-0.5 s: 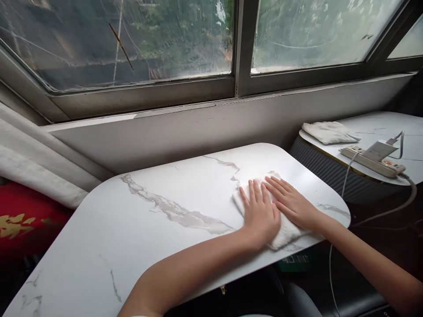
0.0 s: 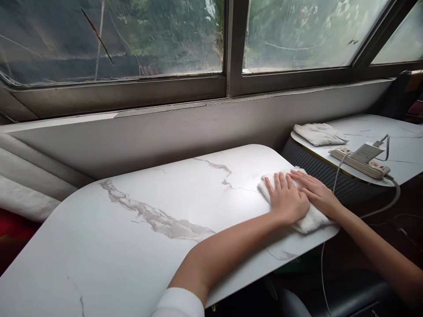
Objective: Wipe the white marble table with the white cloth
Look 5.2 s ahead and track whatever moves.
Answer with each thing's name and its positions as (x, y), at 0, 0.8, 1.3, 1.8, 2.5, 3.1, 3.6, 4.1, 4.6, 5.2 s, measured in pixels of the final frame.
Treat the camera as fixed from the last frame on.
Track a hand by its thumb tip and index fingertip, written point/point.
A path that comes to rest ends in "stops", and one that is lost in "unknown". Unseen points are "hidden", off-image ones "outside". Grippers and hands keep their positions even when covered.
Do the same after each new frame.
white folded cloth: (297, 201) (253, 166) (263, 237) (211, 229) (187, 171) (153, 304) (122, 224) (106, 199) (54, 281) (46, 294)
left hand: (300, 189)/(287, 175) (253, 157)/(249, 149) (266, 230)/(262, 202) (212, 214)/(212, 194) (183, 158)/(184, 155) (152, 264)/(158, 233) (116, 209)/(121, 195) (102, 186)/(110, 176) (50, 256)/(69, 231) (33, 264)/(59, 238)
right hand: (299, 187)/(286, 176) (257, 157)/(251, 151) (267, 226)/(259, 202) (211, 218)/(205, 195) (186, 165)/(186, 157) (160, 285)/(163, 238) (114, 215)/(122, 195) (100, 190)/(109, 176) (45, 270)/(61, 234) (26, 278)/(49, 242)

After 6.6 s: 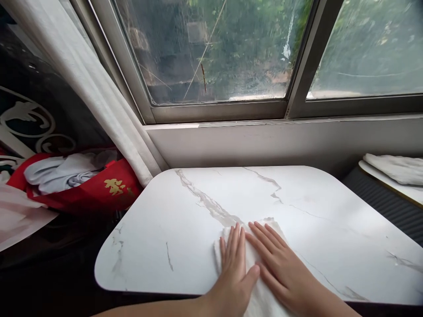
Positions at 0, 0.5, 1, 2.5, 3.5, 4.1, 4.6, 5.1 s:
white folded cloth: (255, 273) (256, 196) (264, 178) (290, 212) (269, 230) (221, 224) (210, 179) (163, 193)
left hand: (257, 263)/(243, 229) (251, 179)/(253, 176) (257, 167)/(256, 165) (290, 194)/(282, 184) (266, 210)/(266, 197) (220, 207)/(222, 195) (207, 168)/(210, 165) (163, 181)/(168, 177)
right hand: (258, 263)/(245, 232) (254, 185)/(251, 178) (263, 171)/(259, 165) (288, 200)/(280, 185) (268, 218)/(264, 198) (223, 213)/(219, 195) (208, 170)/(212, 164) (162, 185)/(168, 175)

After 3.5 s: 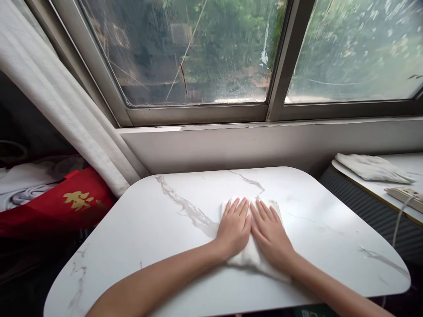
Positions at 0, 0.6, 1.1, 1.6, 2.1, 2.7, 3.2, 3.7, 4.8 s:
white folded cloth: (252, 236) (204, 234) (193, 185) (140, 204) (105, 292) (231, 256) (354, 245) (281, 228) (222, 197)
left hand: (249, 215)/(250, 201) (203, 215)/(205, 202) (190, 173)/(194, 170) (140, 190)/(147, 185) (100, 267)/(115, 239) (226, 239)/(222, 215) (366, 228)/(343, 208) (284, 211)/(279, 199) (226, 187)/(220, 179)
right hand: (251, 223)/(247, 202) (205, 222)/(201, 202) (191, 175)/(196, 169) (138, 195)/(146, 183) (83, 296)/(107, 245) (230, 239)/(220, 217) (358, 228)/(340, 207) (284, 211)/(279, 198) (222, 186)/(217, 173)

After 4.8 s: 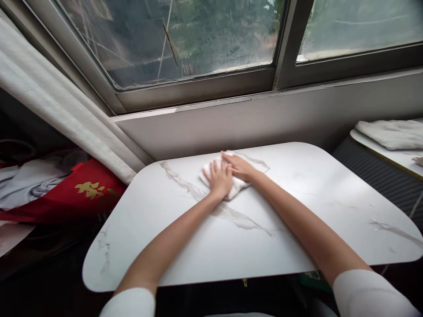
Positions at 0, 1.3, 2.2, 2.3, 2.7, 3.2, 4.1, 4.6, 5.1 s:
white folded cloth: (226, 178) (188, 166) (217, 160) (245, 157) (315, 162) (278, 169) (158, 208) (297, 180) (335, 219)
left hand: (229, 168)/(223, 161) (184, 157)/(190, 153) (218, 150)/(216, 149) (247, 147)/(242, 145) (323, 152)/(315, 145) (278, 162)/(280, 155) (158, 198)/(154, 189) (301, 170)/(292, 160) (343, 214)/(340, 195)
right hand: (225, 168)/(220, 154) (186, 157)/(191, 151) (219, 152)/(216, 149) (246, 149)/(242, 145) (321, 152)/(313, 145) (282, 162)/(282, 153) (160, 196)/(153, 189) (302, 168)/(290, 160) (342, 217)/(339, 192)

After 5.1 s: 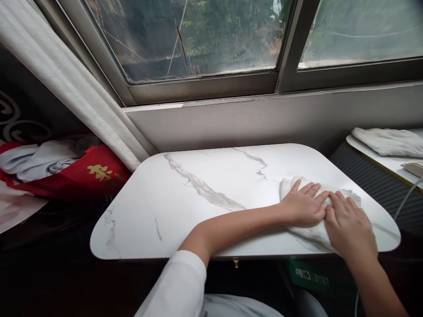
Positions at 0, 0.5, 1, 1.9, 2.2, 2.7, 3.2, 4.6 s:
white folded cloth: (321, 212) (183, 212) (139, 243) (340, 210) (286, 204) (130, 215) (172, 189) (249, 157)
left hand: (328, 206)/(327, 191) (180, 204)/(188, 189) (137, 236)/(145, 213) (350, 200)/(347, 187) (290, 193)/(290, 181) (127, 208)/(135, 195) (172, 181)/(174, 171) (249, 150)/(251, 145)
right hand: (327, 210)/(327, 189) (181, 204)/(188, 187) (139, 235)/(143, 211) (349, 206)/(349, 184) (290, 193)/(291, 182) (129, 205)/(136, 189) (175, 180)/(175, 169) (253, 151)/(255, 144)

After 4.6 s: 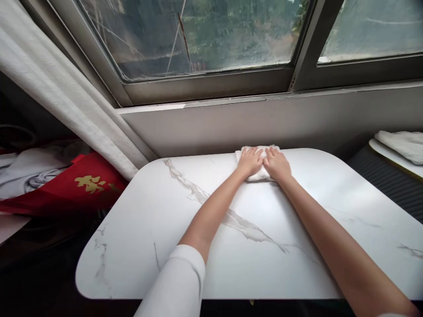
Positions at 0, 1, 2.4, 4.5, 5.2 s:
white folded cloth: (260, 164) (179, 170) (277, 179) (311, 215) (116, 253)
left hand: (260, 157)/(261, 150) (178, 162)/(178, 157) (280, 171)/(279, 162) (316, 211)/(316, 194) (118, 245)/(124, 223)
right hand: (265, 158)/(266, 149) (182, 163)/(180, 155) (285, 173)/(283, 162) (308, 213)/(311, 193) (118, 244)/(124, 220)

